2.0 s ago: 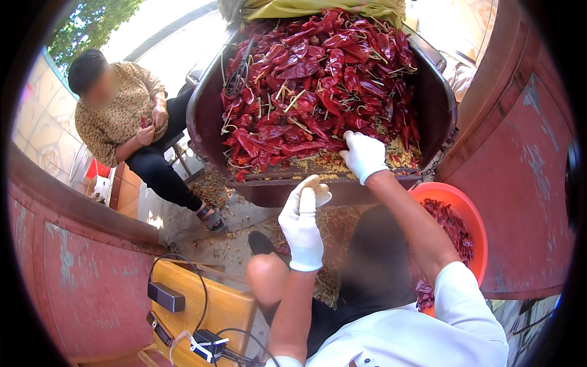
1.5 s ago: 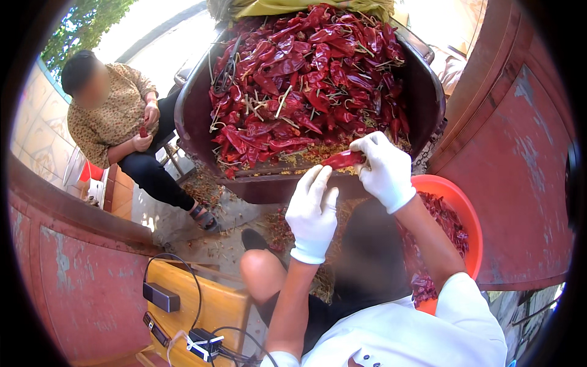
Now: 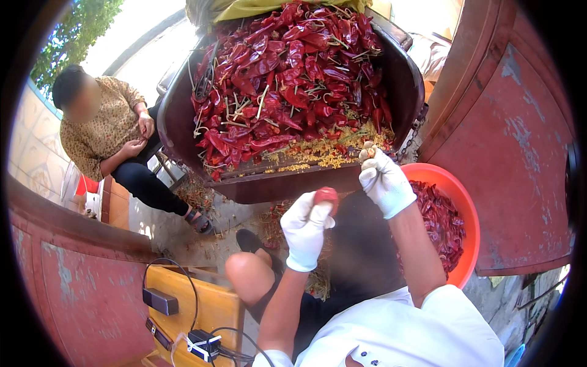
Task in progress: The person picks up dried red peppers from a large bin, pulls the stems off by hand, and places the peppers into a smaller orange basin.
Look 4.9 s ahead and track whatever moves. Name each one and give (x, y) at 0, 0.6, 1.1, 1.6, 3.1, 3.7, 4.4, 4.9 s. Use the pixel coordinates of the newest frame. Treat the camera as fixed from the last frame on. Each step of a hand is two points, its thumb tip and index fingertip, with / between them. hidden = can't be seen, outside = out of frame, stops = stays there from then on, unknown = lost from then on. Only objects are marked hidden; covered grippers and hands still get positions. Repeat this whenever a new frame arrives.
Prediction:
dried red pepper: (326, 198) (295, 198) hidden hidden hidden hidden hidden hidden
dried red pepper: hidden hidden hidden (345, 195) (335, 198) (308, 215) hidden hidden
left hand: (324, 199)/(327, 193) (294, 194)/(305, 190) (305, 187)/(307, 177) (351, 204)/(345, 177) (332, 202)/(330, 196) (303, 189)/(303, 183) (330, 197)/(322, 179) (329, 193)/(327, 189)
right hand: (374, 149)/(365, 146) (337, 130)/(341, 118) (356, 124)/(361, 121) (355, 194)/(349, 195) (366, 146)/(358, 145) (319, 144)/(319, 138) (333, 190)/(331, 187) (354, 210)/(350, 197)

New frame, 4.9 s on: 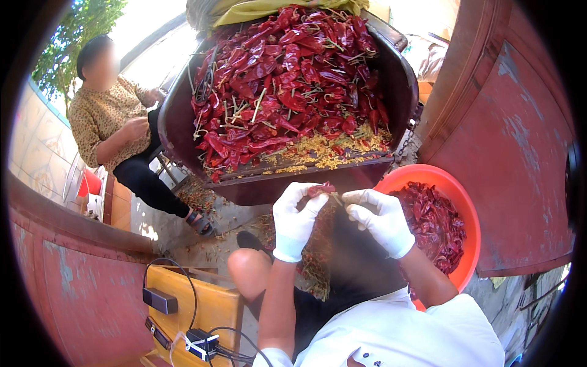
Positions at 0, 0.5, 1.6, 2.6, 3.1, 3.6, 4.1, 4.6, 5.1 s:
dried red pepper: (320, 190) (338, 196) (348, 194) hidden hidden hidden hidden hidden hidden
dried red pepper: hidden hidden hidden hidden hidden hidden hidden (326, 190) (290, 196)
left hand: (324, 194)/(322, 190) (332, 199)/(334, 187) (351, 198)/(354, 192) (360, 202)/(365, 191) (329, 195)/(337, 186) (321, 193)/(324, 181) (340, 202)/(336, 183) (319, 193)/(326, 190) (279, 190)/(285, 172)
right hand: (349, 210)/(346, 198) (352, 207)/(357, 202) (351, 224)/(363, 192) (417, 224)/(421, 209) (328, 129)/(343, 136) (345, 126)/(354, 131) (342, 197)/(350, 194) (344, 175)/(337, 190) (357, 137)/(355, 125)

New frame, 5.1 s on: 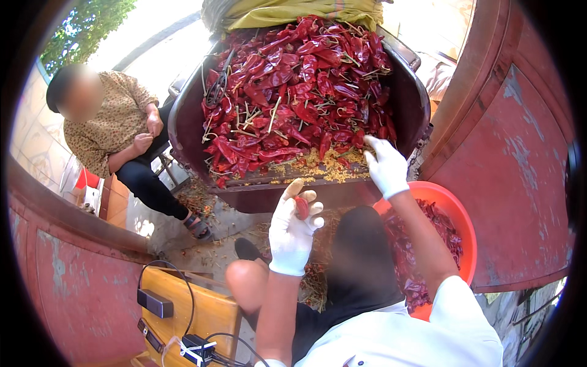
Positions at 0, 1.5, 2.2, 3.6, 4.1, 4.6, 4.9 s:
dried red pepper: hidden hidden hidden hidden (336, 169) (304, 213) (306, 220)
left hand: (290, 200)/(297, 183) (339, 217)/(336, 209) (329, 204)/(335, 201) (364, 233)/(365, 226) (326, 195)/(317, 180) (303, 202)/(301, 187) (308, 204)/(306, 187)
right hand: (367, 152)/(366, 140) (346, 213)/(352, 211) (355, 192)/(346, 202) (318, 159)/(325, 153) (347, 193)/(341, 186) (353, 151)/(350, 141) (345, 141)/(353, 130)

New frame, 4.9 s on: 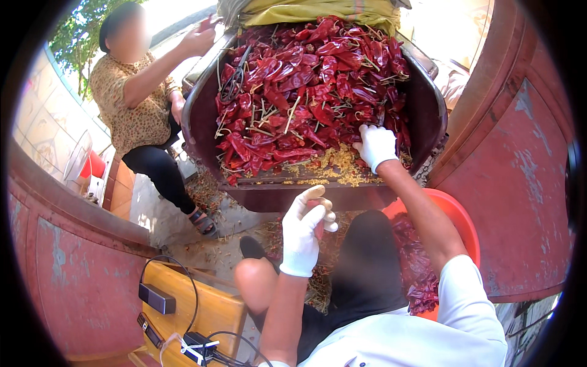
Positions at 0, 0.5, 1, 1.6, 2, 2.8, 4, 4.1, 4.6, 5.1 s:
dried red pepper: hidden (357, 144) (343, 204) (356, 241) hidden hidden hidden hidden hidden hidden
long dried red pepper: hidden hidden hidden hidden hidden hidden (394, 162) (397, 167) (352, 220) (363, 219)
left hand: (322, 206)/(320, 190) (333, 204)/(331, 191) (349, 210)/(344, 193) (363, 224)/(363, 218) (365, 227)/(363, 218) (407, 226)/(404, 208) (349, 190)/(354, 183) (343, 182)/(349, 175) (334, 192)/(336, 180) (341, 212)/(343, 190)
right hand: (357, 145)/(365, 133) (365, 154)/(373, 144) (365, 198)/(357, 196) (362, 220)/(359, 210) (365, 218)/(364, 211) (420, 228)/(412, 215) (396, 146)/(393, 140) (399, 152)/(394, 146) (360, 218)/(349, 214) (354, 215)/(352, 208)

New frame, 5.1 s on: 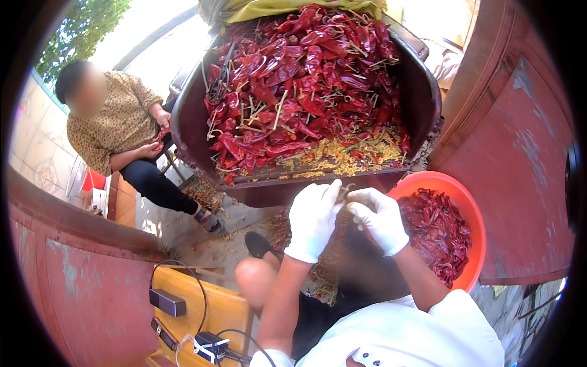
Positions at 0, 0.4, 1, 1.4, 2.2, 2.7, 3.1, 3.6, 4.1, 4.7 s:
long dried red pepper: (361, 210) (370, 208) (382, 206) hidden hidden hidden hidden hidden hidden hidden
dried red pepper: hidden hidden (315, 194) (330, 202) (339, 215) (330, 208) (305, 203) (298, 199) (320, 205) (326, 205)
left hand: (338, 203)/(338, 182) (344, 211)/(344, 193) (323, 194)/(323, 180) (351, 204)/(343, 186) (336, 208)/(337, 197) (346, 204)/(341, 195) (326, 202)/(329, 192) (312, 191)/(319, 195) (337, 194)/(328, 177) (343, 197)/(341, 190)
right hand: (351, 206)/(349, 199) (352, 202)/(353, 201) (381, 166)/(373, 171) (359, 176)/(350, 162) (348, 203)/(351, 195) (363, 180)/(353, 184) (378, 179)/(375, 173) (376, 132)/(376, 123) (379, 147)/(377, 140) (397, 170)/(393, 161)

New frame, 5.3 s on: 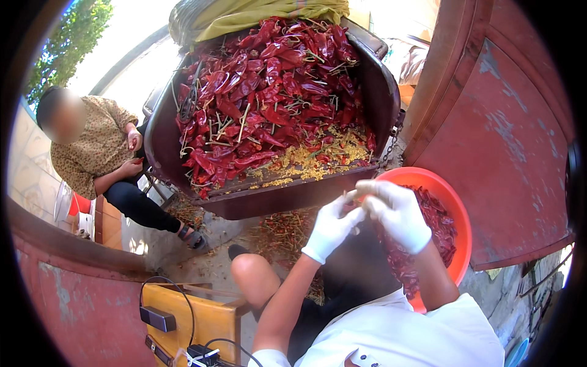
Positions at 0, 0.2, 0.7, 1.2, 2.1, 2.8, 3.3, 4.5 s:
dried red pepper: hidden hidden hidden hidden hidden hidden (334, 136) (308, 199)
slender bright red pepper: hidden hidden hidden hidden hidden hidden (307, 135) (324, 168)
left hand: (363, 208)/(361, 197) (341, 206)/(342, 198) (332, 199)/(343, 191) (340, 205)/(342, 189) (297, 201)/(311, 193) (269, 195)/(279, 186) (261, 198)/(270, 187) (314, 205)/(298, 184)
right hand: (367, 203)/(362, 189) (360, 161)/(358, 148) (342, 223)/(349, 191) (389, 208)/(390, 188) (265, 142)/(266, 131) (343, 128)/(345, 127) (346, 150)/(343, 154) (321, 209)/(320, 200)

